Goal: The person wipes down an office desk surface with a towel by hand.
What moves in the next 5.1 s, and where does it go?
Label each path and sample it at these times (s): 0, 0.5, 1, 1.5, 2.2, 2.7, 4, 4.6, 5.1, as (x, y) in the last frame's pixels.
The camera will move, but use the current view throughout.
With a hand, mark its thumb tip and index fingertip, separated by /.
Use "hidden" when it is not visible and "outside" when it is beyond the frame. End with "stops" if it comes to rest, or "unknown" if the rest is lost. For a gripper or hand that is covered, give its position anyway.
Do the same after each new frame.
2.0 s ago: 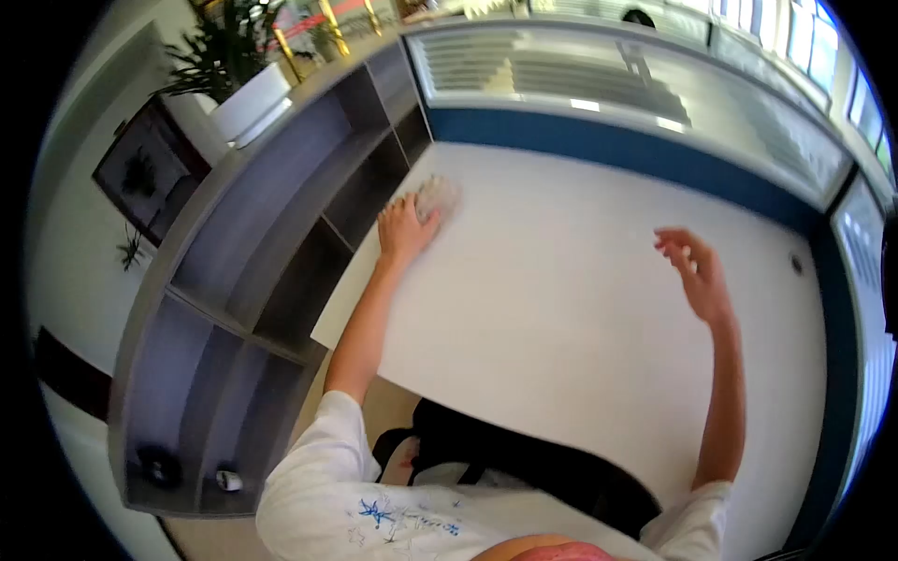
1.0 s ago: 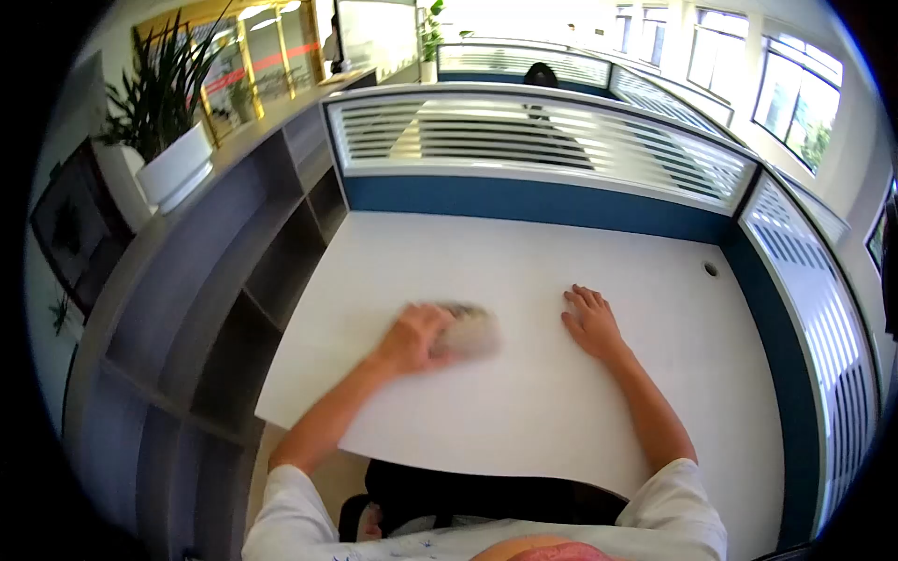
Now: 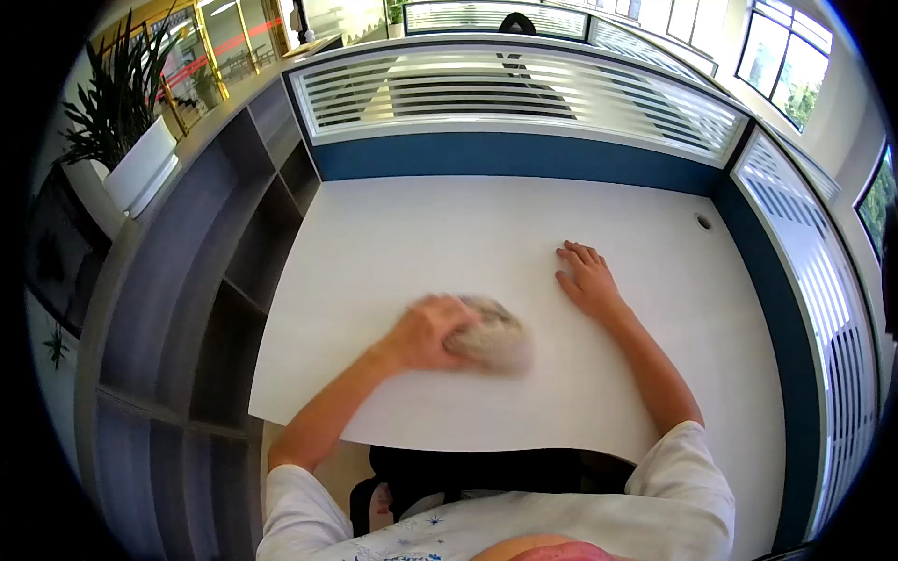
beige folded towel: (488, 337) (447, 287) (423, 267) (436, 294) (381, 259) (442, 297) (350, 247) (450, 302) (377, 256)
left hand: (471, 361)/(474, 322) (441, 321)/(430, 286) (411, 293)/(399, 262) (414, 317)/(411, 287) (383, 281)/(360, 257) (427, 320)/(420, 288) (354, 264)/(328, 245) (438, 325)/(429, 290) (374, 279)/(353, 253)

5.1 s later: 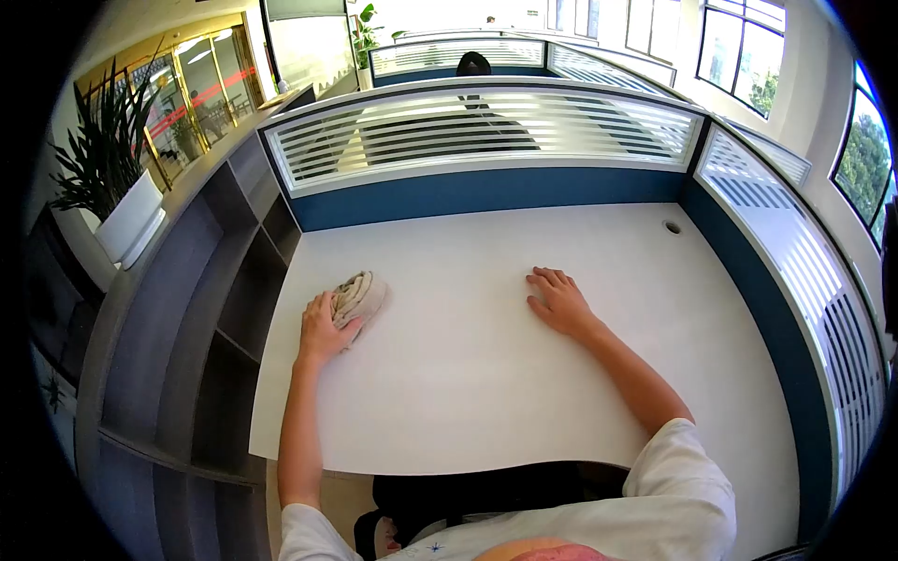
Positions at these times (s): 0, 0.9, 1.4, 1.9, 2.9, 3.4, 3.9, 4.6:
beige folded towel: (358, 299) (422, 339) stops
left hand: (357, 320)/(335, 298) (409, 361)/(404, 331) stops

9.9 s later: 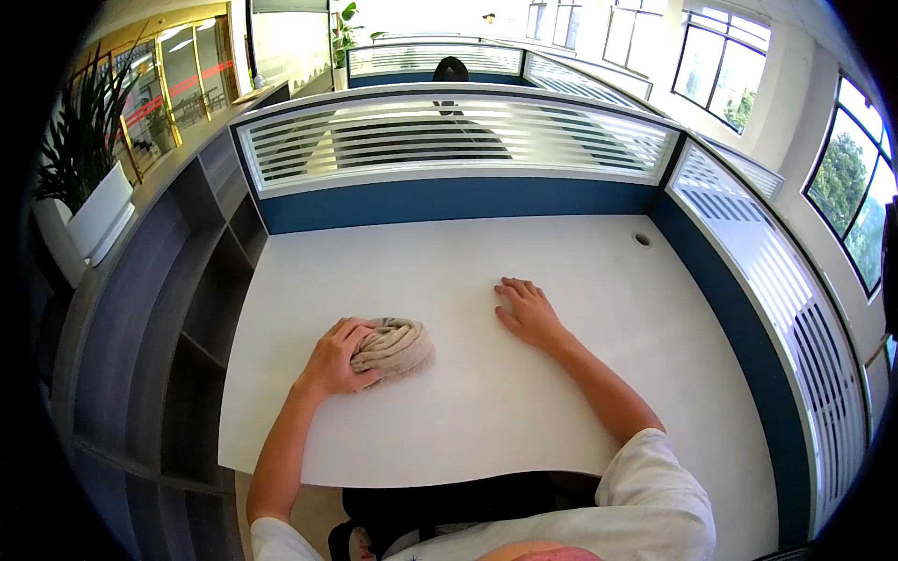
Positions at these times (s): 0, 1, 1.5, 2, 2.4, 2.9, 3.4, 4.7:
beige folded towel: (391, 348) (391, 347) (390, 347) (390, 348) (364, 325) (443, 383) (287, 301) (335, 305)
left hand: (379, 369)/(373, 337) (377, 370)/(372, 337) (378, 370)/(371, 337) (379, 370)/(372, 336) (358, 348)/(344, 313) (428, 405)/(432, 370) (296, 314)/(273, 301) (328, 321)/(314, 305)

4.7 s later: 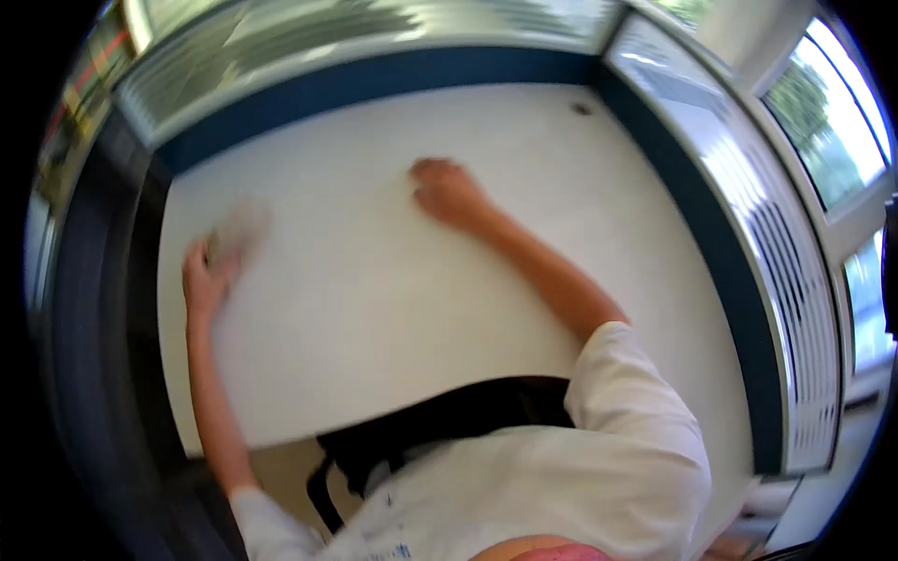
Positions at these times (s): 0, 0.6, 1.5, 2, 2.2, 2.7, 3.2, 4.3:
beige folded towel: (239, 236) (365, 300) (366, 287) (253, 236) (385, 307) (196, 235) (313, 259) (205, 239)
left hand: (235, 256)/(218, 243) (339, 322)/(343, 281) (344, 321)/(338, 273) (259, 260)/(231, 250) (365, 339)/(365, 296) (204, 251)/(179, 251) (297, 290)/(284, 249) (208, 257)/(186, 249)

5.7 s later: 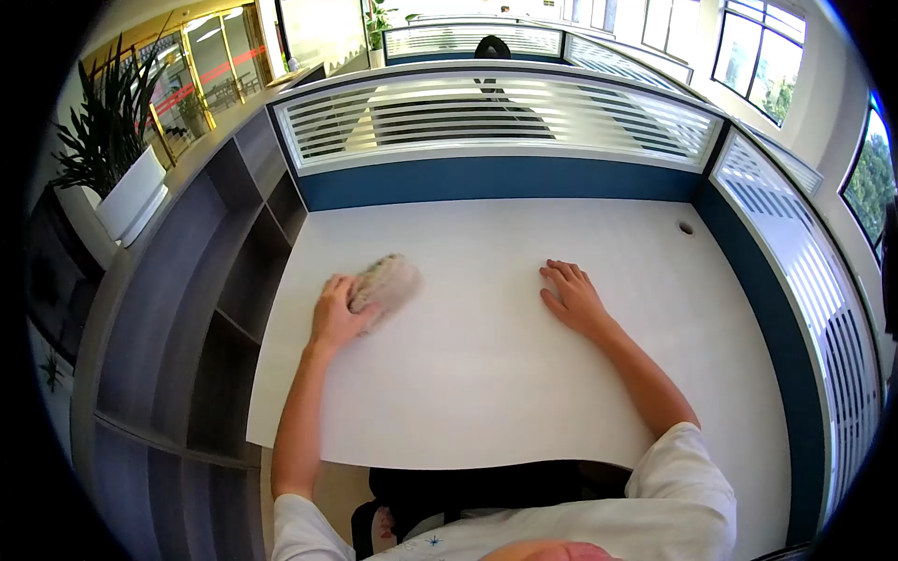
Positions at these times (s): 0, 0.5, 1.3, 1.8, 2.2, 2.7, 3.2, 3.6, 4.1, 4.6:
beige folded towel: (384, 286) (430, 325) (436, 334) stops
left hand: (377, 308)/(360, 285) (416, 344)/(412, 310) (418, 350)/(418, 313) (397, 315)/(397, 307) (396, 314)/(397, 305) (394, 316)/(392, 308) (390, 314)/(384, 308) (388, 314)/(381, 310) (377, 306)/(375, 301) (353, 305)/(354, 304)

